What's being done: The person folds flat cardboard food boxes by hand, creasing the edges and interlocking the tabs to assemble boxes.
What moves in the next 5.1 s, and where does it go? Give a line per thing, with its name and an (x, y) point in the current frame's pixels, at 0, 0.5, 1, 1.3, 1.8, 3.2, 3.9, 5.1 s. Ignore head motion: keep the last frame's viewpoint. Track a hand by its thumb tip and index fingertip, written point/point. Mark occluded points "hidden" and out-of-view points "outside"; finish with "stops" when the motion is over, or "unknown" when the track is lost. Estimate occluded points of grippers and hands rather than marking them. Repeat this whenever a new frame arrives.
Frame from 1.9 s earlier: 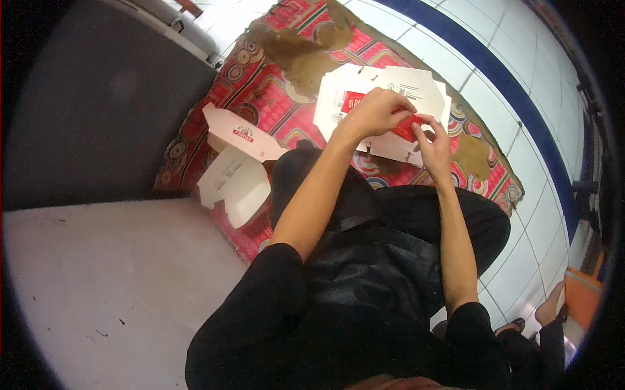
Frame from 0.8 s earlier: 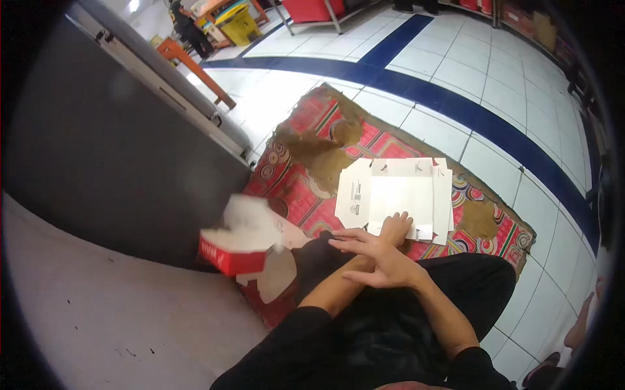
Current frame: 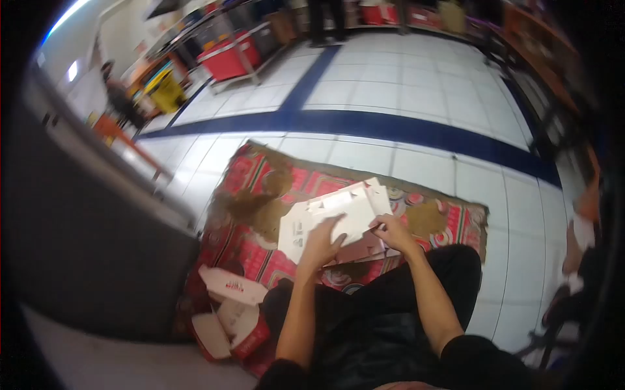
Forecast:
red and white cardboard food box: (332, 222) (333, 226) (330, 227) (330, 228) (329, 229) (309, 225) (331, 231) (324, 234)
left hand: (345, 232)/(344, 215) (146, 270)/(101, 218) (179, 287)/(124, 248) (171, 296)/(107, 263) (164, 283)/(96, 252) (323, 230)/(324, 224) (351, 245)/(355, 236) (347, 251)/(350, 245)
right hand: (374, 233)/(372, 225) (369, 243)/(369, 238) (364, 241)/(365, 237) (362, 241)/(365, 239) (365, 246)/(365, 242) (354, 238)/(347, 235) (364, 244)/(360, 239) (360, 246)/(360, 236)

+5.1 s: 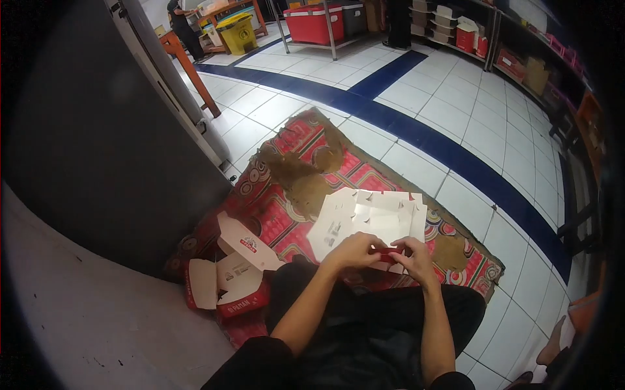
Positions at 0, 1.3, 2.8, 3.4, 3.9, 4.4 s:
red and white cardboard food box: (363, 229) (364, 224) (354, 226) (366, 216) (366, 219) (371, 213)
left hand: (379, 254)/(384, 249) (393, 246)/(401, 235) (383, 223)/(378, 217) (384, 228)/(376, 219) stops
right hand: (393, 254)/(396, 245) (406, 238)/(408, 235) (399, 244)/(393, 230) (399, 246)/(395, 237) stops

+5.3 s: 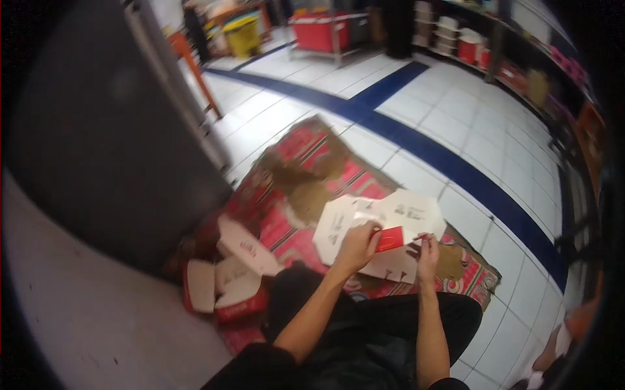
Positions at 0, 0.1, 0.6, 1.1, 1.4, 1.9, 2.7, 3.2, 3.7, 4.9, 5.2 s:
red and white cardboard food box: (398, 224) (392, 226) (361, 236) (361, 236) (365, 234) (358, 229) (234, 278) stops
red and white cardboard food box: (344, 226) (344, 226) (344, 226) (344, 226) (344, 226) (344, 226) (368, 234) (371, 227) (371, 234) (376, 224) (370, 222)
left hand: (379, 233)/(380, 226) (381, 240)/(381, 234) (378, 247)/(377, 245) (376, 246)/(376, 243) (371, 243)/(372, 243) (370, 229)/(368, 220) (377, 267)/(383, 260) (378, 256)/(375, 256) (370, 269)/(375, 263) (377, 237)/(380, 233) (382, 247)/(391, 241)
right hand: (424, 238)/(422, 232) (408, 243)/(408, 233) (398, 250)/(401, 239) (399, 247)/(401, 240) (385, 254)/(389, 244) (378, 263)/(392, 239) (368, 258)/(365, 247) (400, 267)/(406, 254) (401, 269)/(401, 266) (404, 249)/(404, 243) (400, 250)/(403, 244)

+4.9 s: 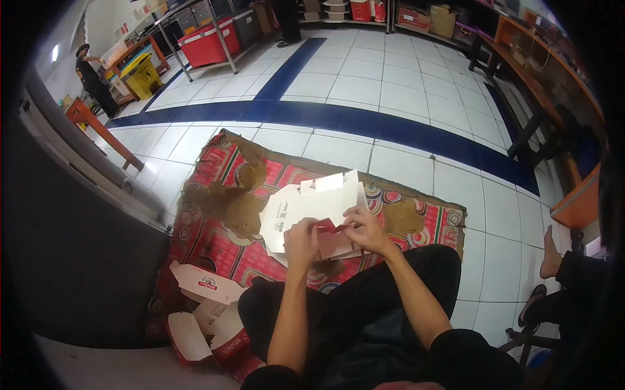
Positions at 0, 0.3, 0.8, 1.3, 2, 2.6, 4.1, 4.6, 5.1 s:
red and white cardboard food box: (314, 213) (308, 213) (309, 214) (302, 218) (302, 200) (301, 212) (295, 225) (304, 221) (291, 223)
left hand: (315, 227)/(317, 222) (325, 235)/(331, 226) (323, 231)/(323, 225) (316, 237)/(322, 229) (317, 223)/(315, 215) (338, 237)/(339, 224) (317, 219)/(311, 212) (320, 223)/(315, 214) (330, 224)/(326, 219)
right hand: (347, 228)/(345, 223) (343, 232)/(345, 224) (343, 228)/(345, 220) (341, 236)/(342, 230) (331, 237)/(337, 208) (350, 218)/(344, 210) (339, 231)/(334, 217) (343, 231)/(337, 225) (339, 235)/(333, 224)

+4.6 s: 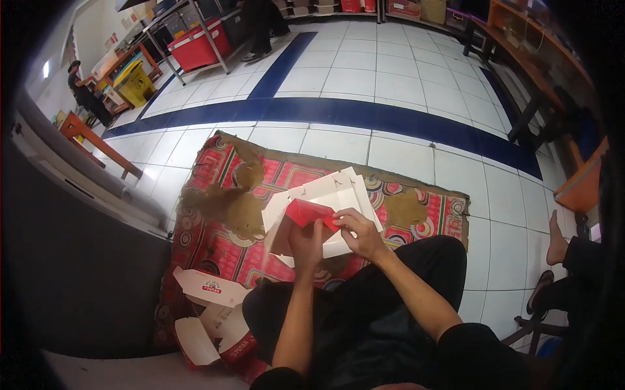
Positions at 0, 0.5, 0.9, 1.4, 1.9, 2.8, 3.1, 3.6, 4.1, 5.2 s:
red and white cardboard food box: (303, 219) (289, 222) (337, 203) (322, 212) (320, 213) (350, 176) (228, 233) (199, 294) stops
red and white cardboard food box: (332, 195) (332, 195) (332, 195) (332, 195) (332, 195) (332, 195) (332, 195) (320, 219) (323, 206) (297, 230)
left hand: (320, 220)/(314, 212) (329, 221)/(325, 216) (339, 230)/(341, 218) (326, 225)/(324, 220) (324, 227)/(324, 224) (289, 218)/(271, 212) (354, 258)/(352, 238) (336, 245)/(334, 242) (320, 224)/(321, 215) (323, 238)/(325, 233)
right hand: (344, 227)/(336, 222) (339, 231)/(332, 221) (357, 209)/(354, 196) (338, 232)/(335, 218) (338, 226)/(334, 217) (369, 192)/(377, 185) (313, 277)/(306, 239) (347, 235)/(339, 225) (361, 214)/(359, 210) (337, 237)/(332, 234)

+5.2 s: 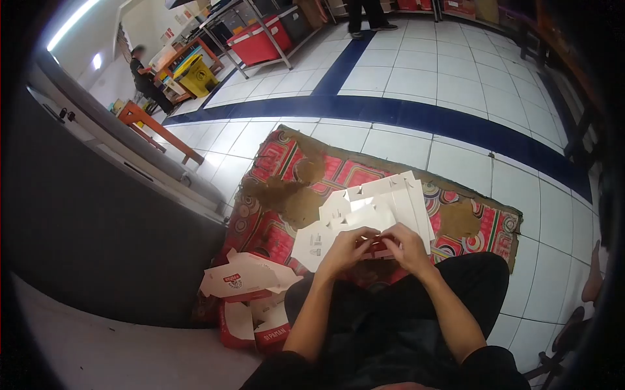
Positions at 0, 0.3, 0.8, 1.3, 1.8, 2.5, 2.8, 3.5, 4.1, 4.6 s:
red and white cardboard food box: (350, 229) (350, 225) (347, 228) (352, 205) (337, 216) (347, 217) (330, 205) (343, 231) (345, 234) (374, 226)
left hand: (374, 240)/(377, 235) (368, 244)/(370, 240) (373, 247)/(375, 241) (367, 222)/(364, 213) (387, 238)/(391, 222) (388, 236)/(384, 219) (374, 229)/(371, 217) (382, 237)/(372, 205) (356, 222)/(356, 220) (376, 222)/(366, 212)
right hand: (387, 241)/(383, 237) (386, 244)/(383, 238) (387, 239)/(389, 231) (379, 243)/(390, 219) (394, 229)/(394, 219) (381, 238)/(389, 217) (381, 248)/(393, 209) (394, 237)/(396, 225) (394, 239)/(390, 224) (399, 227)/(401, 221)

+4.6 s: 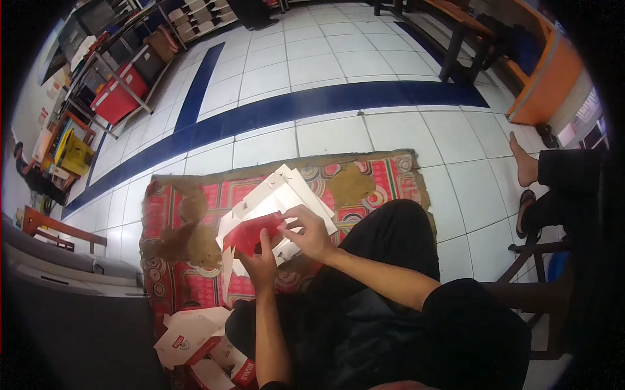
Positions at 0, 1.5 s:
red and white cardboard food box: (249, 239) (268, 217)
right hand: (283, 225)/(283, 218) (292, 210)/(284, 210)

